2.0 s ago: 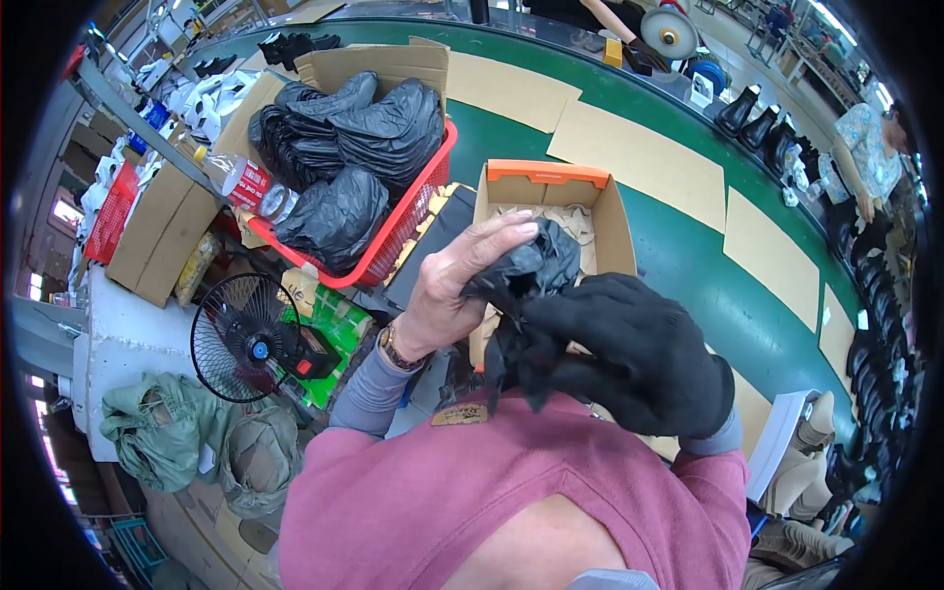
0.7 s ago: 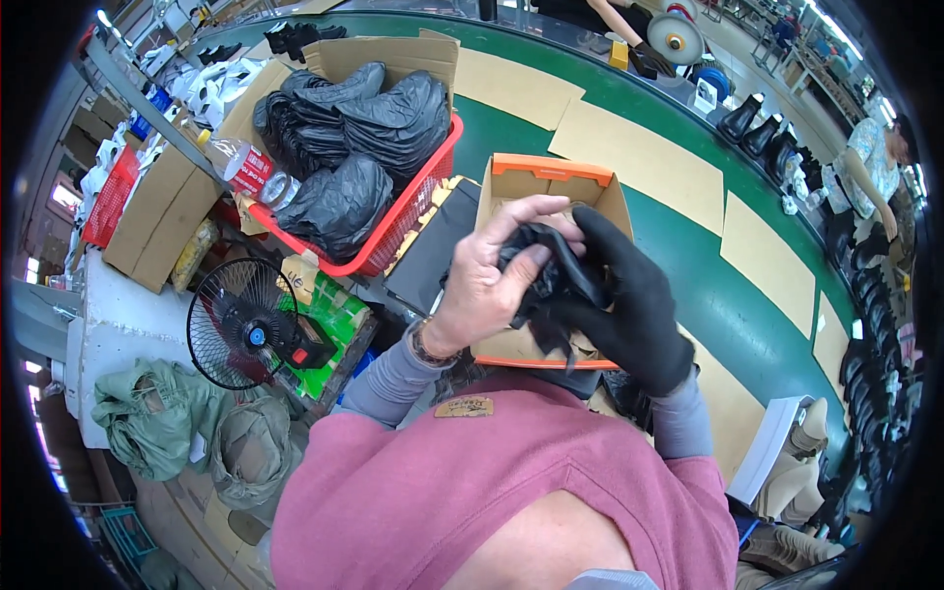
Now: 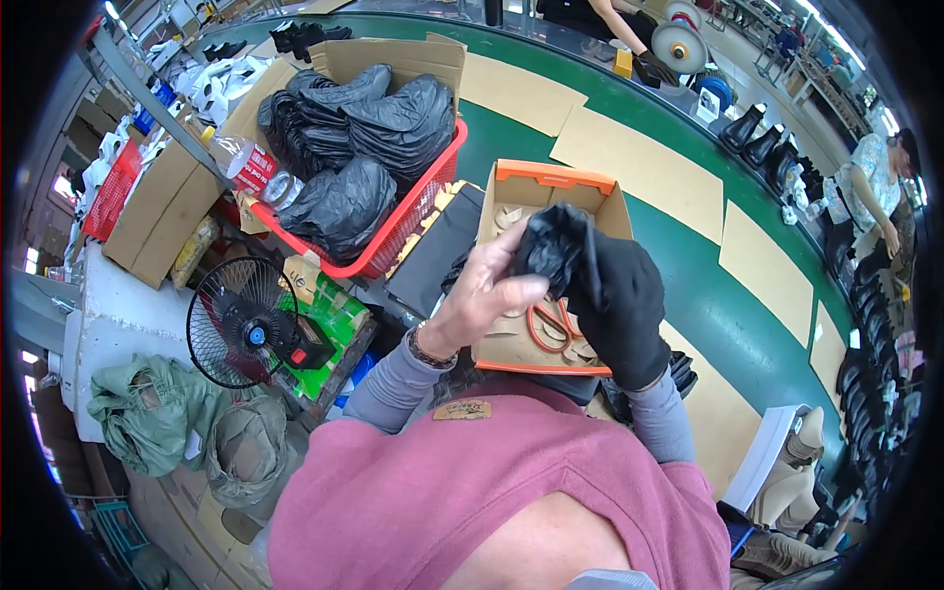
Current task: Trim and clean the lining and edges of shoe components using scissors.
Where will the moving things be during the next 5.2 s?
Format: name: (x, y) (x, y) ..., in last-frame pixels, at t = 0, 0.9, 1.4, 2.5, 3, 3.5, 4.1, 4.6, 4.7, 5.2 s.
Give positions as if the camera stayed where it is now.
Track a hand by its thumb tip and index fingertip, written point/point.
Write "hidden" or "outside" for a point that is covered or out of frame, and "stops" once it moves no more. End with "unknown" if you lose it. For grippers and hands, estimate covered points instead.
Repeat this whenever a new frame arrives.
insole wrapped in black plastic: (558, 251) (521, 227) (485, 210) (347, 199) stops
insole wrapped in black plastic: hidden hidden hidden hidden hidden (673, 404) (738, 388) (635, 308) (633, 302) (600, 279)
left hand: (542, 288)/(559, 223) (489, 265)/(466, 197) (493, 254)/(465, 180) (359, 229)/(331, 182) (312, 128)/(303, 115) (560, 245)/(588, 182) (624, 330)/(676, 279) (616, 282)/(627, 255) (607, 281)/(626, 245) (562, 294)/(591, 245)
right hand: (575, 280)/(577, 234) (553, 261)/(614, 177) (498, 224)/(500, 183) (573, 246)/(584, 209) (729, 340)/(744, 324) (672, 393)/(688, 383) (746, 397)/(770, 379) (665, 307)/(687, 261) (650, 303)/(682, 250) (628, 273)/(642, 261)

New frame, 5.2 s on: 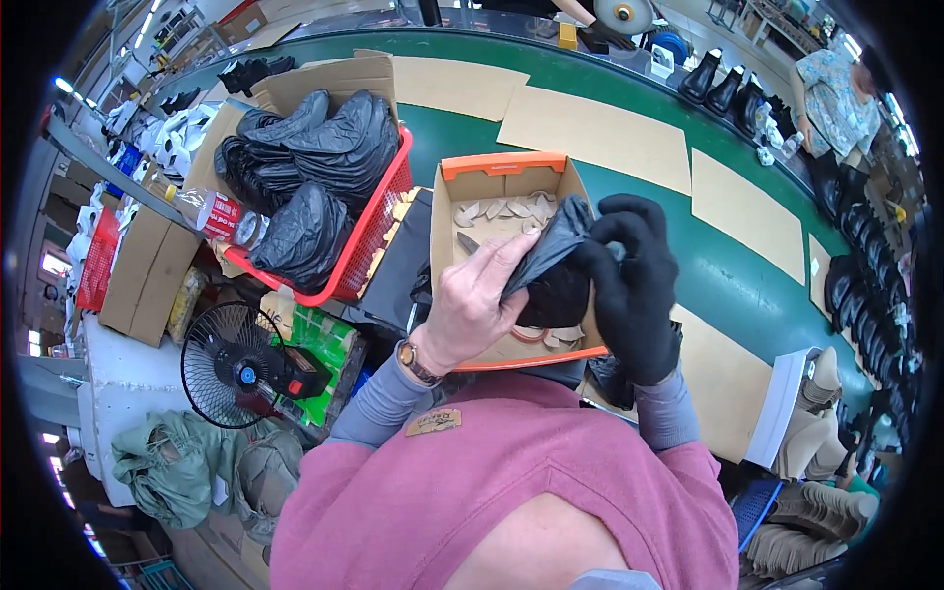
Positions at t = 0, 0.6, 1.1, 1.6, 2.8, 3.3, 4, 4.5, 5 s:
insole wrapped in black plastic: (552, 263) (521, 302) (526, 307) (515, 271) (500, 296) (518, 334) (513, 304) (498, 293) (495, 292)
left hand: (519, 284)/(533, 229) (517, 296)/(509, 276) (509, 299)/(523, 267) (493, 270)/(493, 229) (482, 264)/(471, 237) (519, 336)/(513, 270) (495, 301)/(463, 289) (472, 272)/(460, 244) (488, 315)/(472, 255)
right hand: (582, 251)/(593, 235) (565, 290)/(582, 223) (565, 242)/(556, 223) (580, 240)/(582, 232) (571, 306)/(567, 266) (545, 267)/(532, 273) (574, 299)/(557, 288) (556, 333)/(560, 310) (526, 359)/(536, 327)

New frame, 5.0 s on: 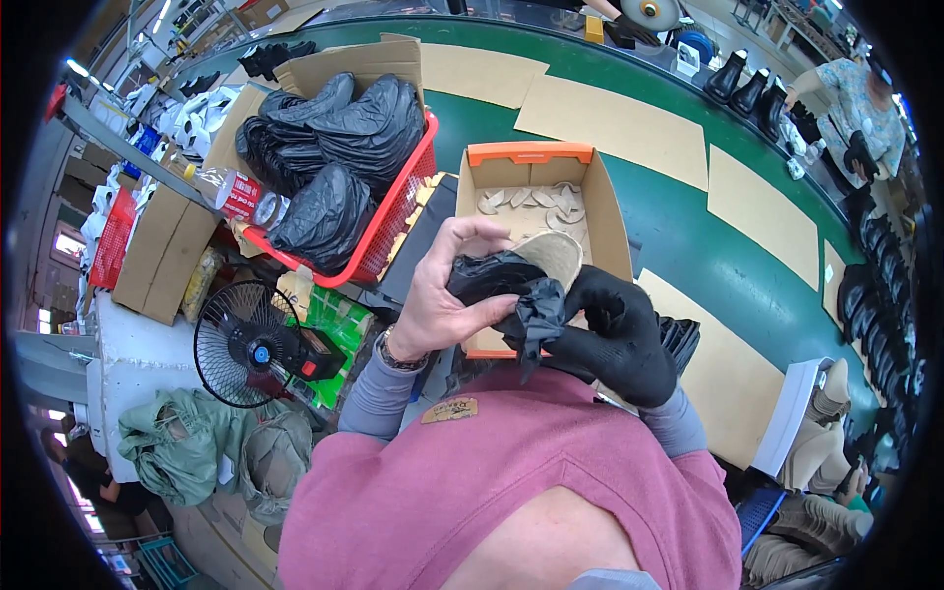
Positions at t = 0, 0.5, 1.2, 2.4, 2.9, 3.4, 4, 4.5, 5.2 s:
insole wrapped in black plastic: (519, 280) (484, 229) (459, 251) (515, 278) (512, 274) (517, 279) (517, 278) (518, 286) (517, 300)
orange-handled scissors: hidden (534, 288) (602, 253) (590, 291) (589, 295) (591, 293) (584, 286) (588, 292) (578, 301)
left hand: (511, 303)/(498, 242) (461, 233)/(446, 207) (443, 253)/(437, 211) (495, 263)/(507, 231) (498, 261)/(509, 231) (500, 266)/(507, 236) (500, 270)/(504, 232) (502, 280)/(507, 243) (507, 297)/(516, 262)
right hand: (548, 349)/(559, 317) (545, 310)/(547, 294) (620, 305)/(610, 292) (620, 363)/(602, 321) (618, 366)/(616, 320) (600, 368)/(614, 321) (598, 347)/(610, 321) (595, 351)/(606, 313) (593, 375)/(590, 331)

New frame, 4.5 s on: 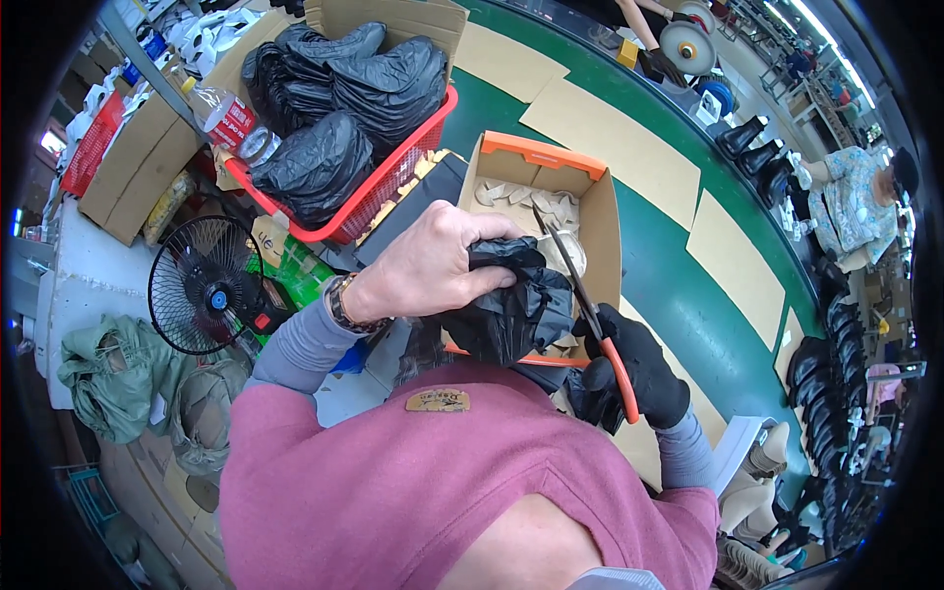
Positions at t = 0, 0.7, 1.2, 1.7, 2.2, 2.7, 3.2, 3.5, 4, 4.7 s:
insole wrapped in black plastic: (519, 289) (515, 304) (511, 299) (496, 290) (463, 186) (504, 266) (535, 286) (559, 236) (564, 227) (634, 210)
orange-handled scissors: (590, 313) (584, 321) (577, 314) (572, 305) (602, 252) (511, 306) stops
left hand: (505, 279)/(518, 243) (507, 299)/(523, 264) (505, 300)/(520, 266) (506, 296)/(522, 269) (458, 191)/(468, 151) (485, 258)/(529, 205) (520, 292)/(558, 206) (508, 248)/(548, 196) (523, 240)/(570, 229) (509, 229)/(551, 204)
right hand: (575, 368)/(588, 333) (574, 393)/(570, 346) (550, 386)/(575, 356) (566, 365)/(570, 357) (590, 284)/(575, 284) (547, 257)/(516, 257) (580, 254)/(577, 244) (674, 300)/(693, 199) (552, 289)/(558, 239) (587, 263)/(586, 239)

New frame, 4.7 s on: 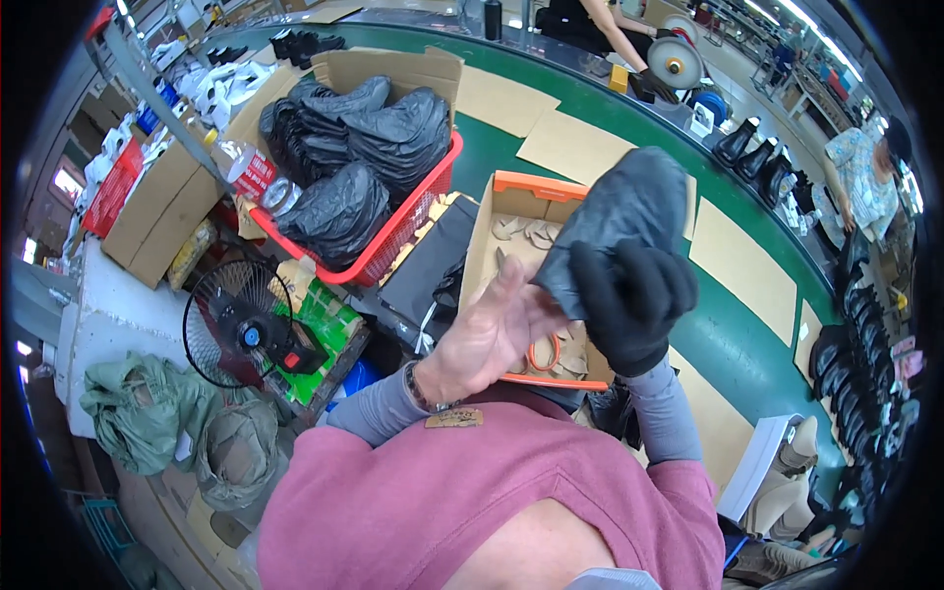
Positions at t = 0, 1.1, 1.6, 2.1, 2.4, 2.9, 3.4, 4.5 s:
insole wrapped in black plastic: (619, 224) (390, 181) (340, 201) stops
insole wrapped in black plastic: hidden hidden hidden hidden hidden (645, 405) (649, 402) (703, 404)
insole wrapped in black plastic: hidden hidden hidden hidden hidden (641, 396) (641, 396) (668, 410)
left hand: (512, 252)/(550, 230) (393, 203)/(349, 164) (331, 200)/(306, 208) (364, 208)/(325, 182) (377, 225)/(337, 201) (440, 184)/(433, 126) (632, 305)/(673, 260) (615, 333)/(667, 288)
right hand: (587, 278)/(579, 255) (561, 225)/(576, 172) (564, 256)/(572, 202) (554, 267)/(564, 220) (602, 276)/(615, 240) (652, 404)/(670, 396) (636, 409)/(677, 397) (711, 410)/(712, 397)

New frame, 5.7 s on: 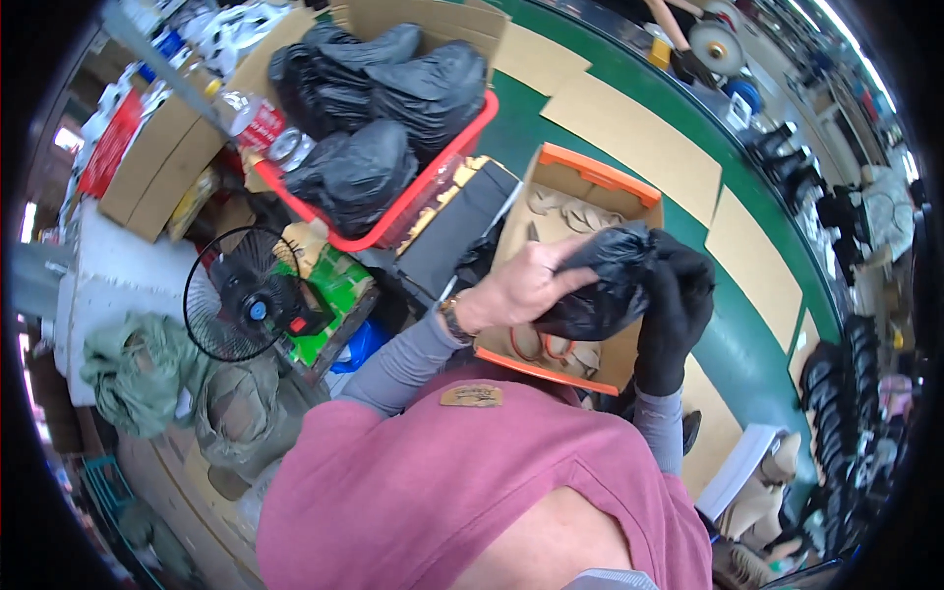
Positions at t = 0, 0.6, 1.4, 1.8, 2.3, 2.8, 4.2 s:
insole wrapped in black plastic: (602, 277) (589, 281) (563, 257) (588, 289) (595, 221) (573, 249) (565, 242)
left hand: (593, 282)/(603, 233) (572, 274)/(607, 225) (550, 216)/(544, 214) (555, 287)/(582, 236) (549, 212)/(560, 163) (552, 220)/(550, 210) (548, 261)/(530, 207)
right hand: (652, 272)/(669, 262) (666, 287)/(679, 273) (634, 371)/(633, 359) (645, 275)/(644, 258) (635, 293)/(664, 253) (620, 288)/(628, 260) (583, 300)/(595, 237)

